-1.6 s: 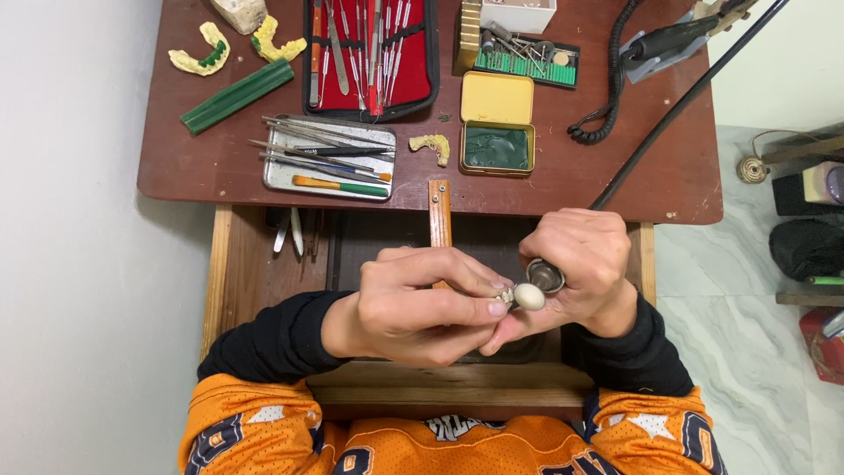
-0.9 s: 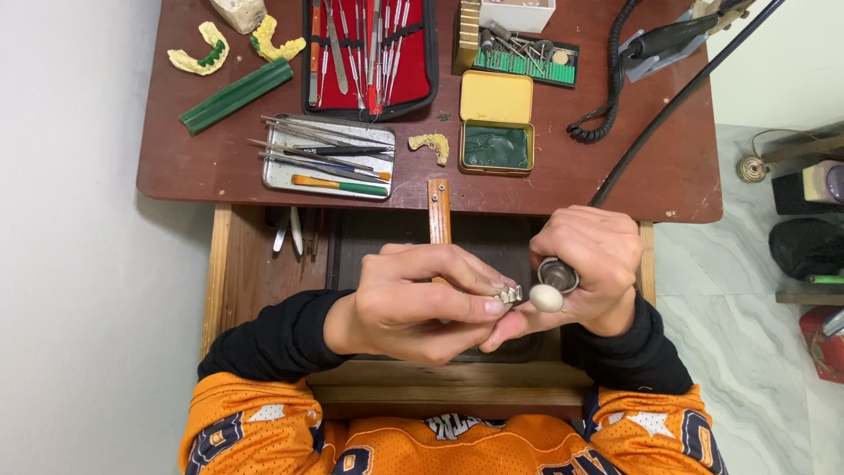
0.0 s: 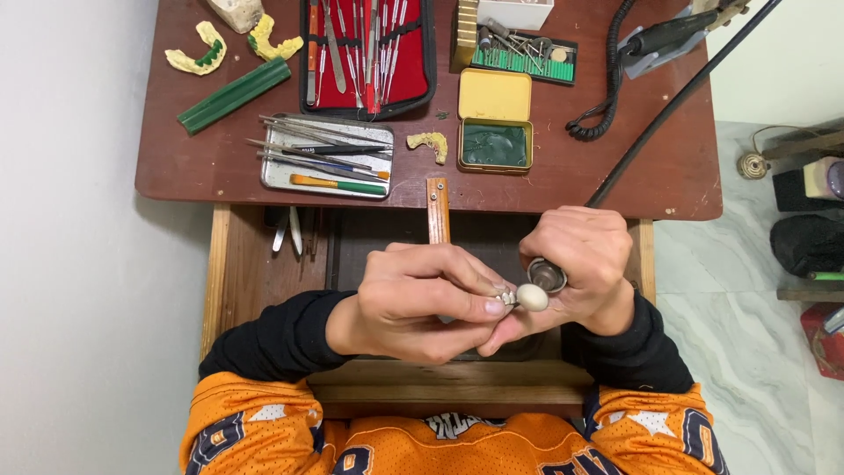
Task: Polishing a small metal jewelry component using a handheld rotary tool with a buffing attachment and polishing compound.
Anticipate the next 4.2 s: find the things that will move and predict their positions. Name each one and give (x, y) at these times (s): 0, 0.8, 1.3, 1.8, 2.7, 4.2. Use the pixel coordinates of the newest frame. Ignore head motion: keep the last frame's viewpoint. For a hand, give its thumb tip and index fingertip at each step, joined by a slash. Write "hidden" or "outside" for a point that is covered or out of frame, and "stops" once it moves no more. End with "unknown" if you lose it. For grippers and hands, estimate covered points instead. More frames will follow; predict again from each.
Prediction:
rotary handpiece with white buffing tip: (546, 274) (544, 275) (544, 275) (543, 276) (556, 277) (564, 283)
left hand: (515, 317)/(502, 317) (510, 313)/(502, 315) (507, 314)/(499, 316) (506, 314)/(499, 316) (509, 310)/(498, 313) (511, 315)/(504, 296)
right hand: (491, 332)/(525, 274) (485, 332)/(528, 273) (483, 329)/(527, 272) (482, 330)/(527, 273) (482, 328)/(536, 276) (522, 334)/(537, 278)

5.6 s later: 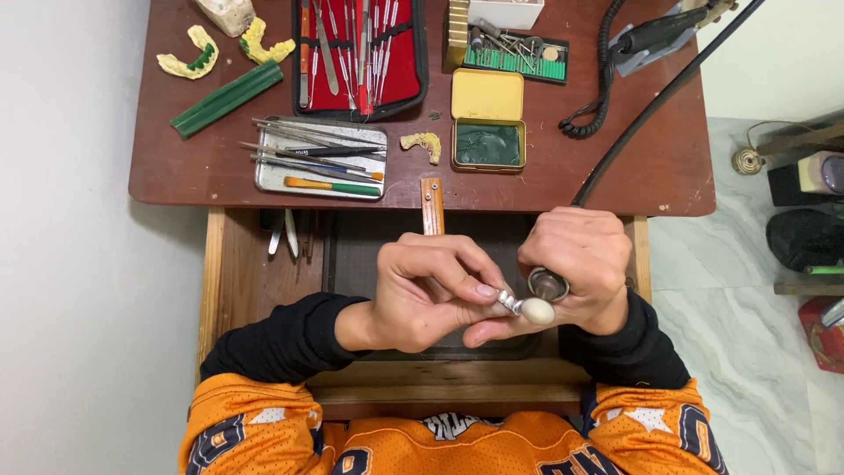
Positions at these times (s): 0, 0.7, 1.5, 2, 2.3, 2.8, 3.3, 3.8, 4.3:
small silver dental grill: (509, 302) (509, 303) (503, 291) (510, 277) (506, 274) (511, 289) (511, 298) stops
rotary handpiece with white buffing tip: (547, 284) (546, 288) (563, 279) (590, 272) (577, 268) (549, 266) (542, 270) (541, 275) (546, 268)
left hand: (503, 308)/(494, 302) (505, 309)/(496, 303) (498, 302)/(487, 298) (489, 293)/(496, 278) (499, 295)/(494, 250) (499, 306)/(501, 268) (504, 313)/(505, 282) stops
right hand: (515, 335)/(520, 280) (512, 341)/(520, 283) (485, 326)/(548, 272) (513, 271)/(562, 269) (492, 302)/(553, 266) (474, 323)/(531, 263) (473, 341)/(527, 268) (471, 346)/(526, 271) (472, 338)/(529, 268)

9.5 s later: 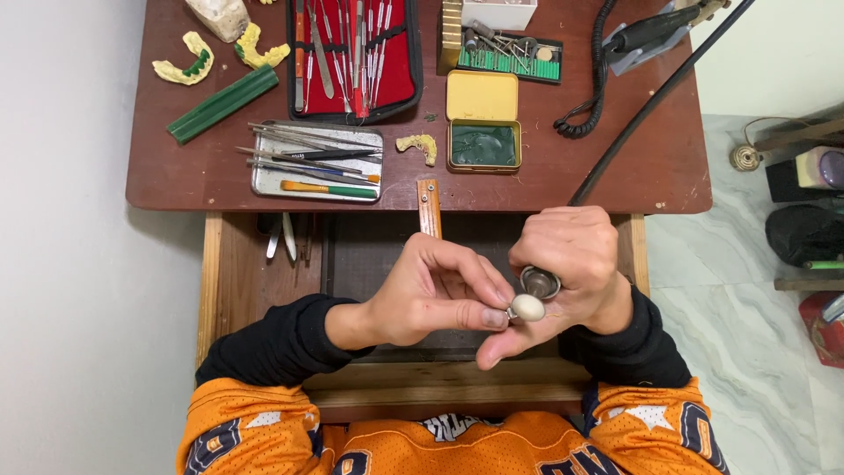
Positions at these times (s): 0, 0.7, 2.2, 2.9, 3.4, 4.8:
left hand: (498, 321)/(499, 304) (502, 319)/(502, 299) (500, 305)/(493, 317) stops
right hand: (469, 349)/(525, 284) (477, 336)/(532, 277) (491, 332)/(504, 284) stops

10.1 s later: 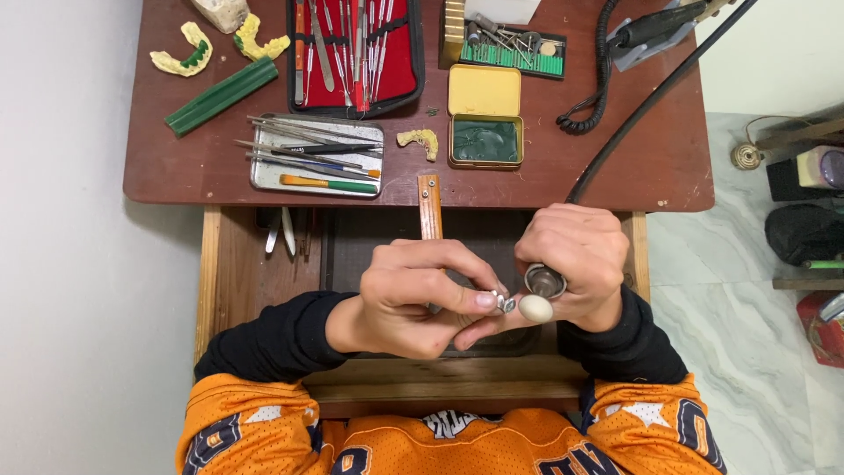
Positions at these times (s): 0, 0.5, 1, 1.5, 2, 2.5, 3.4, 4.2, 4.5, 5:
right hand: (516, 324)/(520, 270) (514, 331)/(514, 274) (513, 340)/(508, 279) (517, 336)/(516, 274) (518, 338)/(513, 275) (517, 334)/(514, 272) (523, 335)/(517, 271) (517, 333)/(516, 270) (513, 348)/(512, 277) (496, 327)/(506, 278)

